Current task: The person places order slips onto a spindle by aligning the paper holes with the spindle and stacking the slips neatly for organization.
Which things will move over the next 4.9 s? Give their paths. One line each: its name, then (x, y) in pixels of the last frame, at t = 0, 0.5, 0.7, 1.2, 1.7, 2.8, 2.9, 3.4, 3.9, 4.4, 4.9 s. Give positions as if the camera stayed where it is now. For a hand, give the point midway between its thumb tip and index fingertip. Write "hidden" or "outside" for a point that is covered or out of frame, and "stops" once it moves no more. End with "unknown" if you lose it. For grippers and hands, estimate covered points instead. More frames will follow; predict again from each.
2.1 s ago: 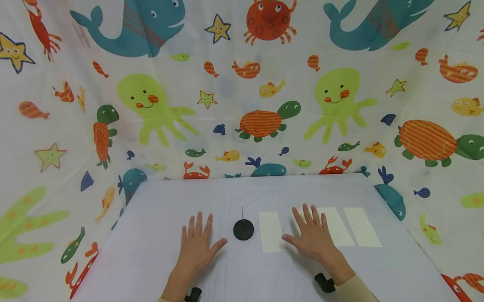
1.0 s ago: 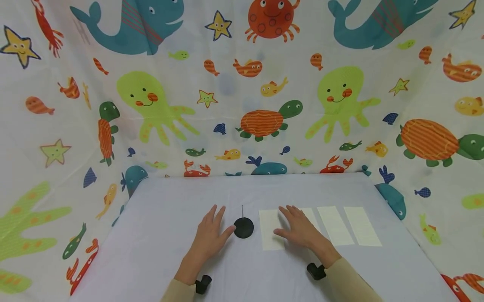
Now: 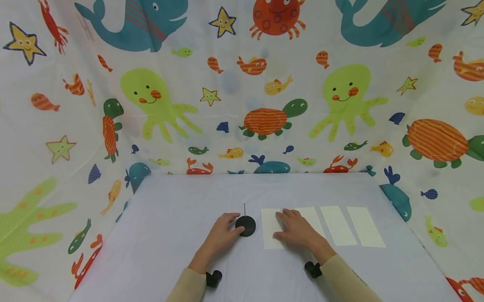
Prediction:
white paper order slip: (273, 229) (273, 229) (273, 229) (273, 230) (273, 229) (273, 227) (273, 226) (270, 220) (268, 217) (262, 218) (256, 218)
left hand: (237, 223) (238, 227) (237, 227) (237, 226) (237, 226) (237, 228) (237, 228) (237, 228) (236, 225) (234, 211) (237, 198)
right hand: (272, 226) (272, 227) (272, 227) (271, 230) (270, 232) (271, 224) (271, 223) (270, 217) (269, 214) (262, 215) (256, 216)

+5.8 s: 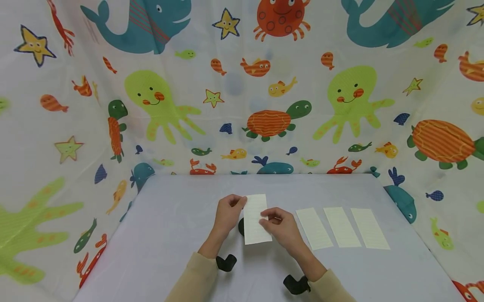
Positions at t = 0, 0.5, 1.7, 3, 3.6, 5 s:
white paper order slip: (257, 219) (257, 226) (258, 245) (259, 240) stops
left hand: (242, 200) (242, 209) (243, 226) (244, 231) stops
right hand: (256, 219) (257, 227) (260, 251) (265, 251) (287, 243) (312, 230)

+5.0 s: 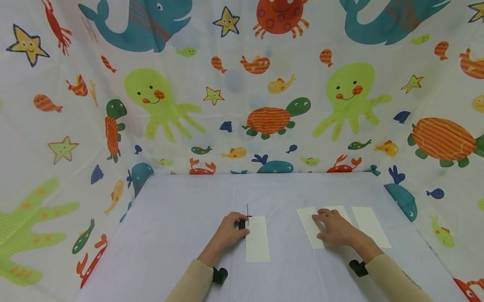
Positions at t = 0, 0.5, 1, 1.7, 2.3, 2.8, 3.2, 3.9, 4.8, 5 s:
white paper order slip: (312, 227) (312, 227) (311, 228) (311, 229) (307, 228) (304, 229) (304, 228) (294, 224) (278, 220) (275, 218)
right hand: (312, 229) (311, 228) (310, 229) (311, 227) (307, 224) (302, 224) (303, 224) (294, 222) (279, 218) (275, 217)

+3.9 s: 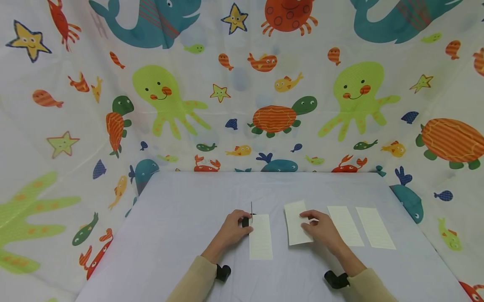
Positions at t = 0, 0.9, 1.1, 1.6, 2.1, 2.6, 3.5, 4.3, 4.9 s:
white paper order slip: (298, 222) (283, 218) (280, 216) (271, 213) (263, 215) stops
left hand: (247, 225) (247, 225) (247, 224) (242, 216) (241, 198) (245, 195) stops
right hand: (298, 221) (283, 217) (280, 215) (271, 213) (263, 214) (261, 214) stops

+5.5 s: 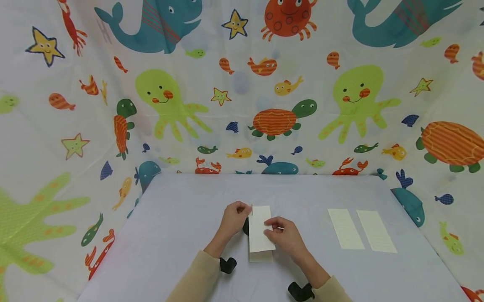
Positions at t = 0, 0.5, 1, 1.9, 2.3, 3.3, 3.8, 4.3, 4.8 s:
white paper order slip: (261, 228) (260, 234) (260, 238) stops
left hand: (246, 210) (246, 215) (246, 219) (245, 220) (246, 224) (249, 229) stops
right hand: (261, 230) (261, 238) (262, 243) (262, 245) (263, 247) (274, 250) (294, 244) (314, 238) (329, 232)

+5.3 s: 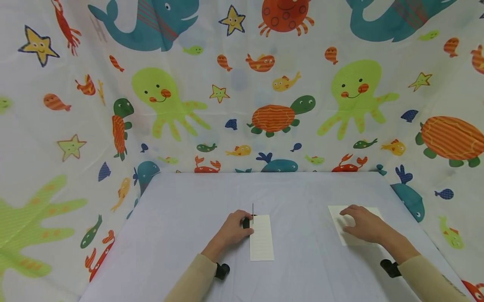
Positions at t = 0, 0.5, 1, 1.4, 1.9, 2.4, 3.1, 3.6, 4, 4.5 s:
white paper order slip: (343, 225) (343, 225) (343, 225) (347, 231) (346, 230) (343, 228) (341, 226) (336, 225) (325, 222) (314, 225)
right hand: (338, 225) (342, 224) (344, 227) (344, 228) (344, 228) (343, 227) (339, 221) (335, 221) (325, 221) (314, 223)

